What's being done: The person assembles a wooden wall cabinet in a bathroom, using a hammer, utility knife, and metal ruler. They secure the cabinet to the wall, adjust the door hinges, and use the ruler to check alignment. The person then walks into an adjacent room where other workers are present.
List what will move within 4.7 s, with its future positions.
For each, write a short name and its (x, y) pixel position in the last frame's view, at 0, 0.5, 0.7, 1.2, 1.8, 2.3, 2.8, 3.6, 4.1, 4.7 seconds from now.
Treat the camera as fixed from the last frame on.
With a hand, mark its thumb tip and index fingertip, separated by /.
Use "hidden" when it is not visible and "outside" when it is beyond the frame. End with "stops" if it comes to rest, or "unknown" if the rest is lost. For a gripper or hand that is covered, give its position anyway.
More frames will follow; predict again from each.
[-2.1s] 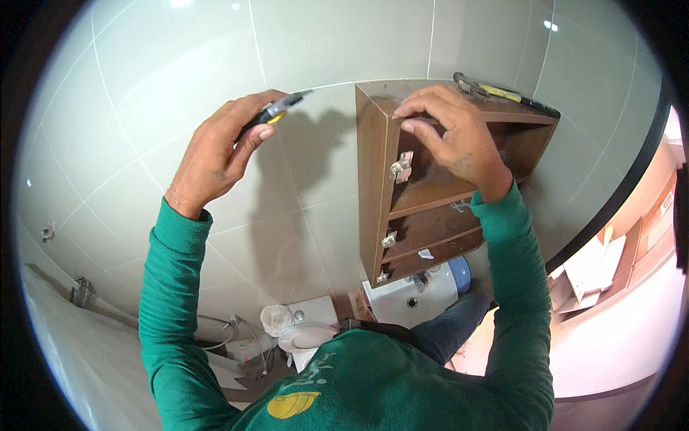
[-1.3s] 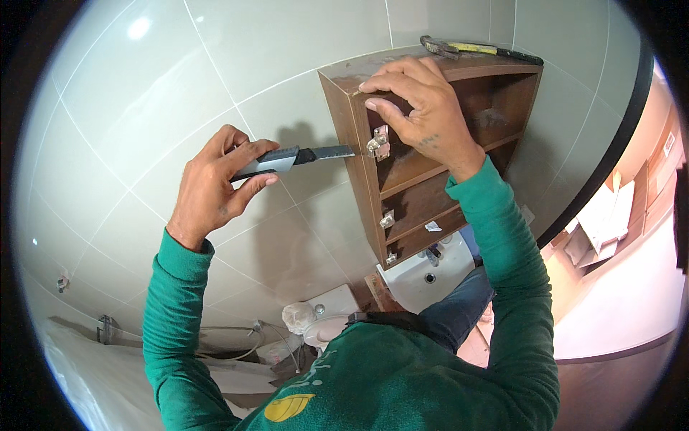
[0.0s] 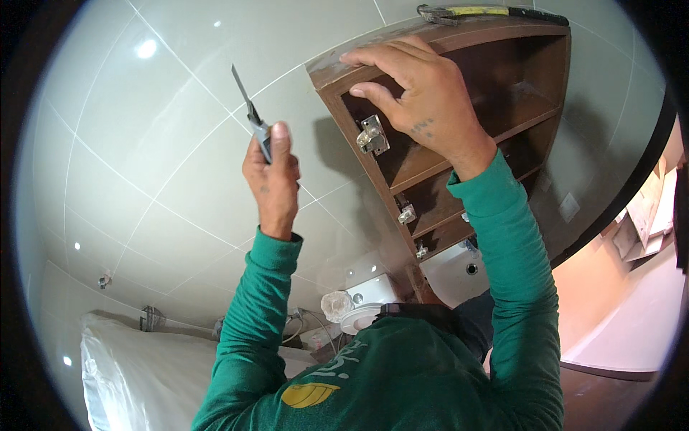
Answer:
black, grey and yellow utility knife: (256, 123) (276, 162) (281, 148) (275, 123) (270, 118) (268, 120) (265, 115) (260, 121) (263, 81) (263, 90)
left hand: (280, 125)/(285, 139) (283, 184)/(269, 150) (269, 168)/(266, 130) (253, 140)/(262, 101) (238, 136)/(249, 96) (240, 139)/(249, 101) (236, 133)/(245, 94) (242, 150)/(232, 104) (240, 112)/(237, 69) (251, 120)/(241, 77)
right hand: (362, 88)/(354, 56) (413, 74)/(401, 58) (436, 90)/(426, 74) (383, 134)/(386, 119) (357, 119)/(360, 103) (355, 118)/(355, 104) (352, 113)/(355, 104) (348, 113)/(358, 104) (354, 103)/(360, 93) (357, 105)/(360, 96)

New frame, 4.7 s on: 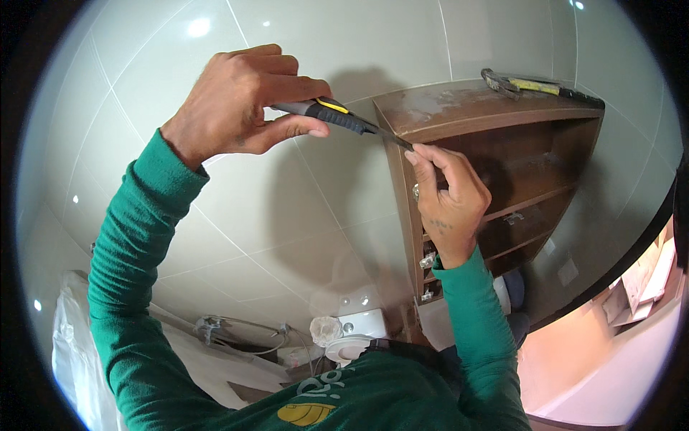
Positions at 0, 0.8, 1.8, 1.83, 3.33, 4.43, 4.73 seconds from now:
black, grey and yellow utility knife: (339, 116) (338, 117) (433, 206) (449, 209) (339, 92) (331, 93) (356, 91)
claw hammer with yellow and black handle: (539, 87) (539, 87) (539, 87) (539, 87) (539, 87) (547, 74) (589, 108)
left hand: (321, 142)/(318, 95) (321, 135)/(313, 99) (406, 250)/(395, 214) (418, 254)/(407, 215) (326, 107)/(311, 79) (316, 109)/(308, 92) (325, 102)/(316, 89)
right hand: (418, 154)/(423, 147) (421, 160)/(422, 146) (415, 242)/(422, 183) (422, 240)/(429, 183) (474, 154)/(477, 141) (550, 72)/(550, 70) (576, 122)/(565, 121)

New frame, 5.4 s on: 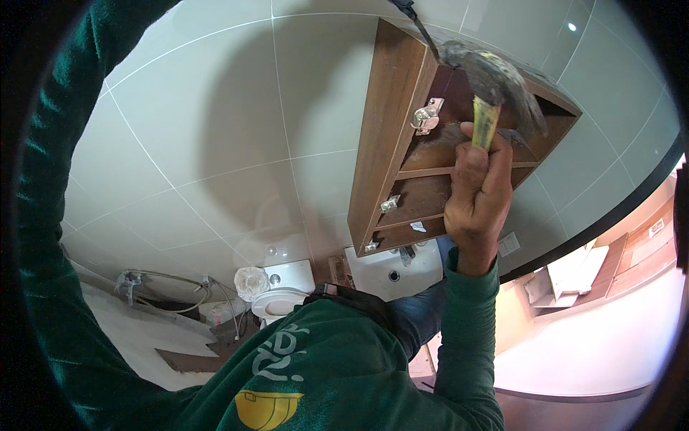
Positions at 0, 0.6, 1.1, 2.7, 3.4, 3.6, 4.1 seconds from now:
black, grey and yellow utility knife: (405, 6) (407, 6) (400, 1) (360, 6) outside outside (418, 91)
claw hammer with yellow and black handle: (484, 124) (499, 135) (507, 129) (498, 169) (570, 72) (522, 55) (500, 48)
left hand: outside outside outside (339, 15)/outside unknown
right hand: (475, 149)/(469, 126) (472, 150)/(469, 129) (487, 151)/(479, 131) (485, 178)/(471, 156) (574, 79)/(559, 69) (521, 53)/(515, 46) (532, 57)/(523, 46)

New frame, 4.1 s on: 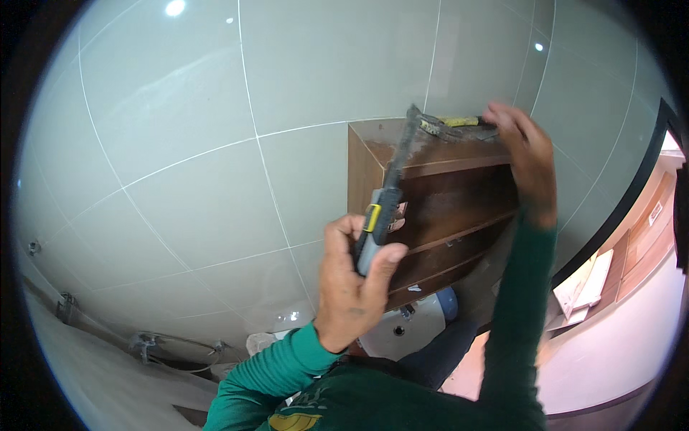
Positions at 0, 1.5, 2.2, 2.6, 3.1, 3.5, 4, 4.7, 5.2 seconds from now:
black, grey and yellow utility knife: (384, 203) (445, 183) (439, 184) (440, 187) (439, 189) (438, 189) (441, 194) (447, 194) (448, 195)
left hand: (399, 246)/(374, 229) (385, 182)/(392, 165) (357, 155)/(358, 140) (376, 177)/(389, 160) (371, 155)/(366, 148) (344, 306)/(348, 303) (363, 353)/(367, 347) (393, 176)/(392, 159) (391, 167)/(385, 153)
right hand: (495, 129)/(489, 113) (408, 185)/(413, 169) (406, 183)/(408, 168) (410, 184)/(412, 166) (405, 184)/(409, 167) (405, 184)/(409, 167) (410, 184)/(412, 170) stops

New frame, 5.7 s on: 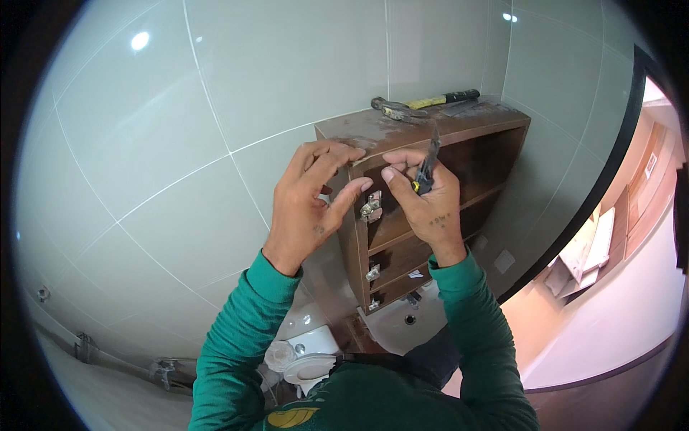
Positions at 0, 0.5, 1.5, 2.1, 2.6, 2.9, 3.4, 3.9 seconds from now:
black, grey and yellow utility knife: (426, 170) (455, 212) (454, 293) (450, 304) (451, 309) (466, 278) (466, 202) (446, 196)
left hand: (360, 182)/(353, 150) (354, 168)/(336, 147) (369, 167)/(322, 131) (345, 159)/(310, 124) (314, 151)/(315, 118) (309, 161)/(316, 141) (322, 168)/(318, 150) (316, 104)/(319, 89)
right hand: (388, 174)/(392, 158) (443, 206)/(431, 186) (474, 281)/(453, 274) (471, 290)/(465, 280) (468, 290)/(461, 282) (461, 282)/(471, 264) (466, 210)/(460, 195) (465, 209)/(444, 182)

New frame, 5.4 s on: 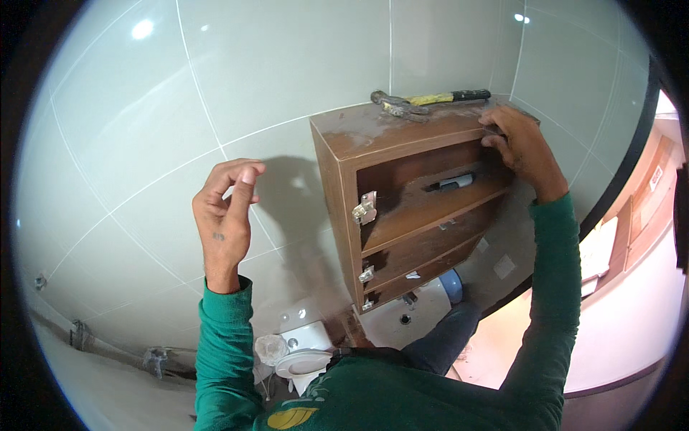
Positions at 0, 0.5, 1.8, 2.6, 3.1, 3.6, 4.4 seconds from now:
claw hammer with yellow and black handle: (432, 99) (443, 100) (461, 97) stops
metal ruler: (504, 110) (585, 141) (390, 198) (372, 178) (369, 179) (365, 192) (383, 178)
left hand: (260, 166)/(264, 152) (400, 116)/(409, 107) (343, 243)/(337, 218) (343, 224)/(332, 185) (332, 224)/(323, 179) (375, 284)/(345, 225) (444, 260)/(400, 239)
right hand: (488, 138)/(484, 118) (625, 177)/(620, 175) (423, 192)/(425, 138) (372, 209)/(394, 126) (394, 194)/(395, 124) (371, 199)/(385, 129) (383, 189)/(384, 134)

